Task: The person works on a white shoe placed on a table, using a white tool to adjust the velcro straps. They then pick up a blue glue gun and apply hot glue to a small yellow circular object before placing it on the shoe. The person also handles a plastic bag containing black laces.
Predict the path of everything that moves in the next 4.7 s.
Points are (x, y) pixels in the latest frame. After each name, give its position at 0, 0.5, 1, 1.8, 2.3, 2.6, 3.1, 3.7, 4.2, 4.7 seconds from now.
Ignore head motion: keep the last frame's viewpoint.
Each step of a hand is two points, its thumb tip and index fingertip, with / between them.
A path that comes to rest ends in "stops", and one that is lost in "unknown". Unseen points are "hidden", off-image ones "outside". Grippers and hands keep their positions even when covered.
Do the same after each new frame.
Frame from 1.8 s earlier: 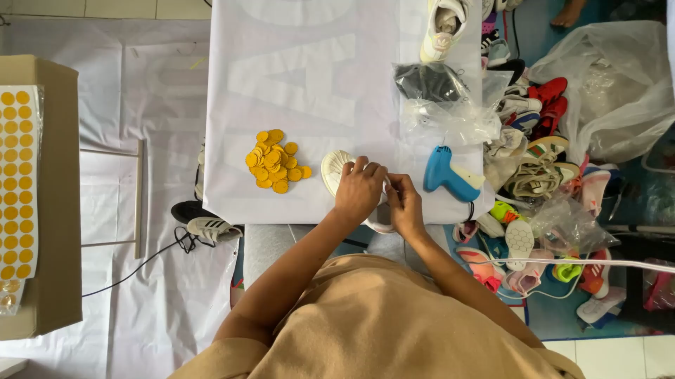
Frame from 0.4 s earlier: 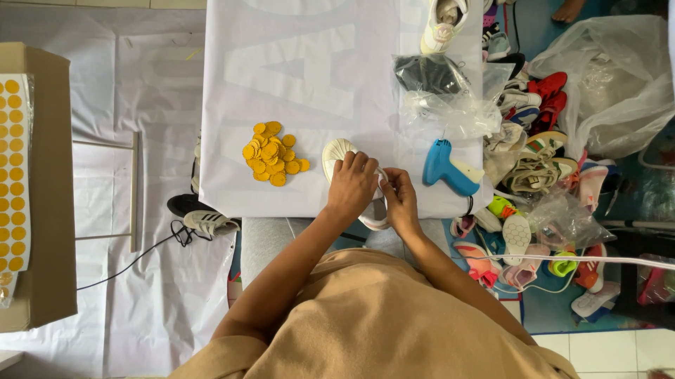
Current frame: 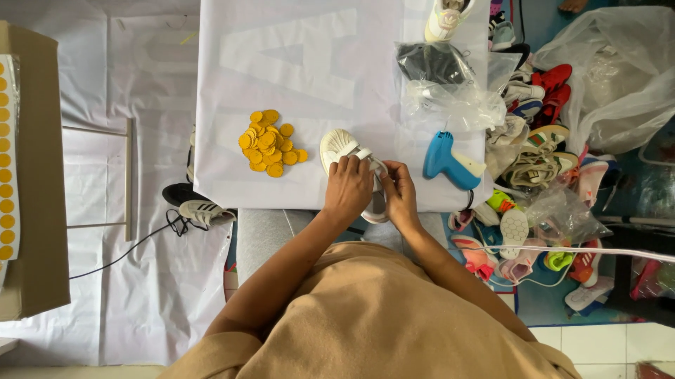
left hand: (372, 173)/(365, 168) (378, 172)/(368, 170) (374, 174)/(366, 175) (369, 176)/(373, 176) (365, 173)/(379, 163) stops
right hand: (383, 173)/(381, 165) (384, 174)/(386, 164) (389, 161)/(385, 164) (385, 159)/(382, 164) (384, 157)/(378, 163) (383, 158)/(378, 163) (385, 159)/(382, 163) stops

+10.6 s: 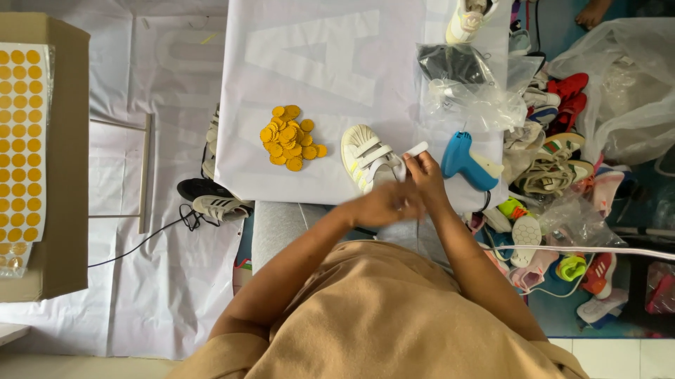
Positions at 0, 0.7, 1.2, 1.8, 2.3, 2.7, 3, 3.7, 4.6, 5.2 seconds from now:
left hand: (422, 213)/(423, 215) (380, 168)/(383, 157) (380, 168)/(386, 161) (380, 167)/(385, 163) (381, 167)/(401, 159) (380, 169)/(397, 161) (380, 170)/(398, 163) (380, 169)/(395, 163) (375, 169)/(387, 156) (373, 169)/(372, 162)
right hand: (409, 157)/(408, 160) (411, 155)/(408, 157) (418, 154)/(414, 156) (407, 157)/(405, 156) (408, 156)/(404, 157) (407, 157)/(403, 158) (407, 157)/(403, 159) (404, 157)/(400, 161) (405, 157)/(401, 160) (392, 166)/(397, 164)

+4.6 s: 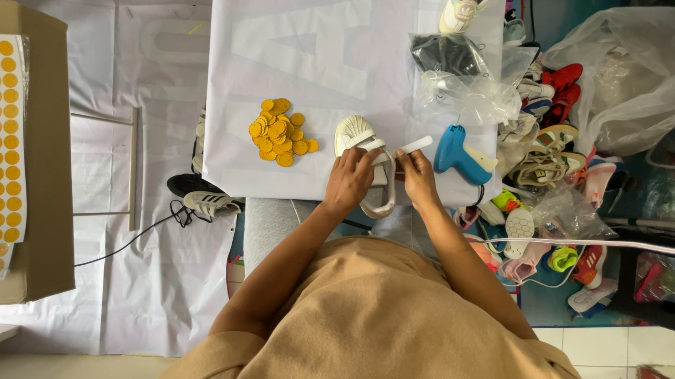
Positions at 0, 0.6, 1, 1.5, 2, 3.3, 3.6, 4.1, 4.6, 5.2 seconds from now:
left hand: (367, 164)/(380, 150) (366, 163)/(365, 156) (363, 165)/(361, 158) (360, 164)/(377, 150) (373, 164)/(371, 156) (383, 195)/(373, 177) (383, 175)/(378, 166) (383, 173)/(382, 168) (378, 172)/(375, 179) (373, 167)/(369, 178)
right hand: (399, 151)/(394, 154) (385, 160)/(390, 158) (384, 162)/(391, 154) (387, 162)/(391, 152) (387, 162)/(390, 151) (386, 169)/(394, 154) (389, 182)/(396, 167) (377, 194)/(392, 186) (376, 200)/(389, 178) (383, 192)/(386, 181)

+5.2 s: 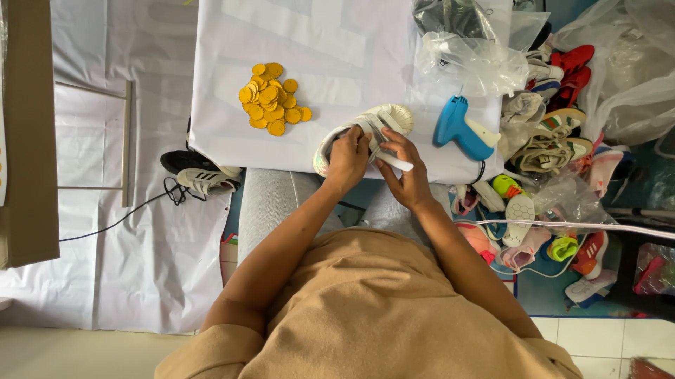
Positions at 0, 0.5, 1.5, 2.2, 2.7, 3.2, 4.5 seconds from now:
left hand: (368, 135)/(363, 148) (375, 141)/(370, 150) (381, 150)/(370, 157) stops
right hand: (377, 159)/(380, 147) (384, 162)/(380, 154) (385, 162)/(385, 159) stops

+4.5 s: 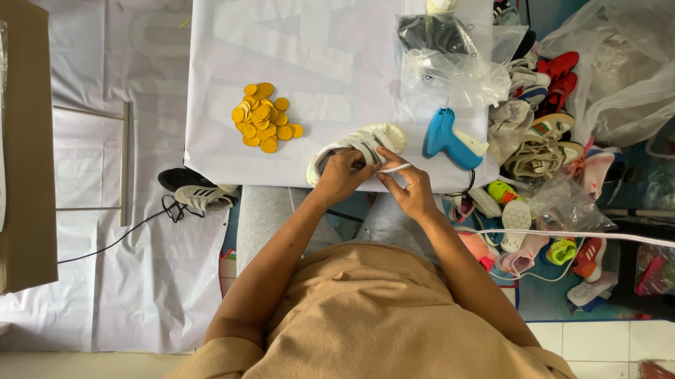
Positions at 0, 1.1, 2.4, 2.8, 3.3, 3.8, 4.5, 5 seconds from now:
left hand: (374, 168)/(365, 169) (376, 170)/(366, 171) (367, 170)/(366, 164) (366, 168)/(364, 166) (372, 164)/(367, 169) (360, 156)/(356, 163) (366, 160)/(362, 165) (358, 146)/(362, 146)
right hand: (377, 175)/(377, 172) (376, 175)/(378, 172) (372, 178)/(375, 171) (378, 168)/(380, 166) (370, 181)/(378, 168) (368, 177)/(374, 161) (369, 180)/(376, 167) (369, 155)/(389, 133)

